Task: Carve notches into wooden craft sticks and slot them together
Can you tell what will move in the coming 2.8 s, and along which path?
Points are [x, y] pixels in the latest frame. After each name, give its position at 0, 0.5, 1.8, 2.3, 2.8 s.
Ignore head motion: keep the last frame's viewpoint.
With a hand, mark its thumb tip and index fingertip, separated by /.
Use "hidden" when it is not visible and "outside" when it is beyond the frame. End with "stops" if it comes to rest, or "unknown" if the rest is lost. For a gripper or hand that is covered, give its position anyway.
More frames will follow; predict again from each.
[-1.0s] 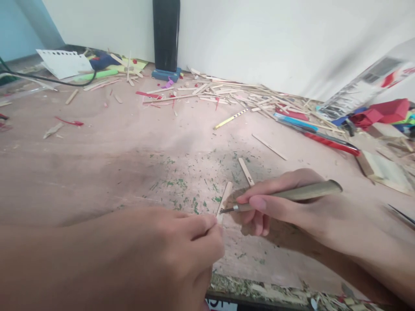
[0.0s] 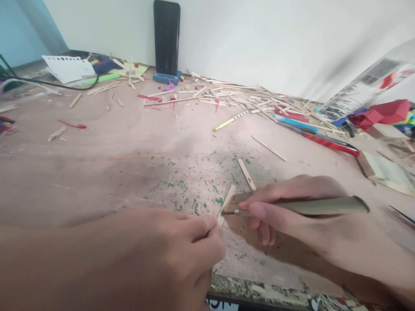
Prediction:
craft knife with olive-green handle: [297, 207] [301, 214] [305, 220] stops
left hand: [223, 287]/[201, 267] [223, 294]/[200, 269] [212, 289]/[211, 272] [220, 295]/[197, 268] unknown
right hand: [245, 216]/[242, 219] [250, 223]/[241, 224] [241, 225]/[250, 241] [246, 222]/[239, 221] [243, 223]/[237, 222]

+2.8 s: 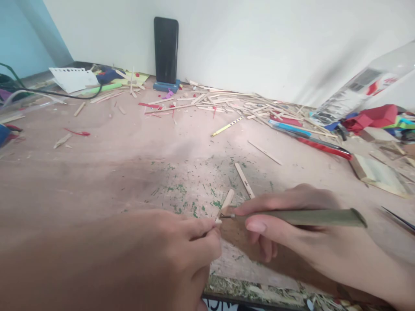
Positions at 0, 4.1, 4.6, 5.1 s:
craft knife with olive-green handle: [294, 218] hidden [239, 209] [235, 208]

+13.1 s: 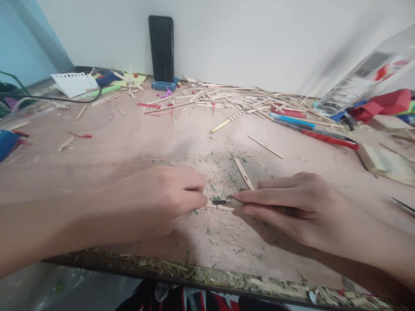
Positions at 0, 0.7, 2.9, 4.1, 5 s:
craft knife with olive-green handle: [235, 203] [235, 202] [245, 190] [238, 206] [233, 208]
wooden craft stick: [222, 206] [224, 208] [219, 193] [219, 207] [220, 209]
left hand: [187, 198]/[202, 207] [202, 206]/[200, 210] [198, 187]/[195, 195] [201, 198]/[200, 208] [202, 195]/[197, 211]
right hand: [244, 212]/[230, 206] [246, 211]/[232, 210] [251, 196]/[238, 194] [240, 211]/[232, 212] [251, 220]/[235, 215]

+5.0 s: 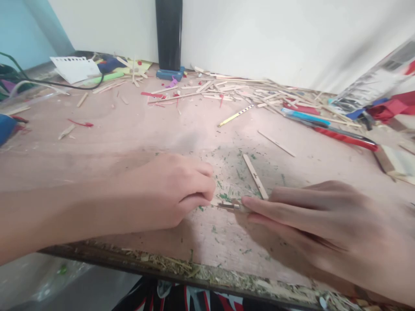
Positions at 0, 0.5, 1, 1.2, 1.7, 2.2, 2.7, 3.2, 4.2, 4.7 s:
right hand: [264, 222]/[244, 215] [257, 217]/[242, 214] [259, 222]/[241, 213] [264, 218]/[240, 209] [258, 216]/[240, 205] unknown

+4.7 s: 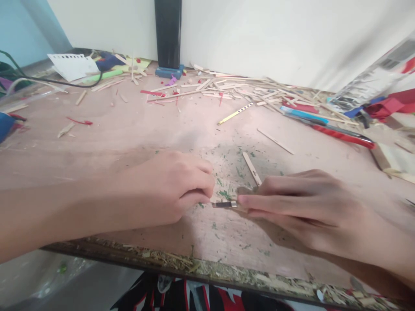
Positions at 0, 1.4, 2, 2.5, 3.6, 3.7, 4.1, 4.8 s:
wooden craft stick: [227, 205] [228, 206] [227, 206] [229, 206] [230, 210] [231, 210] [232, 211] [231, 216]
right hand: [260, 211]/[237, 204] [262, 209]/[240, 207] [255, 213]/[237, 207] [256, 210]/[237, 206] [265, 212]/[242, 205] [263, 211]/[241, 204] [254, 207]/[240, 207] [280, 215]/[248, 208]

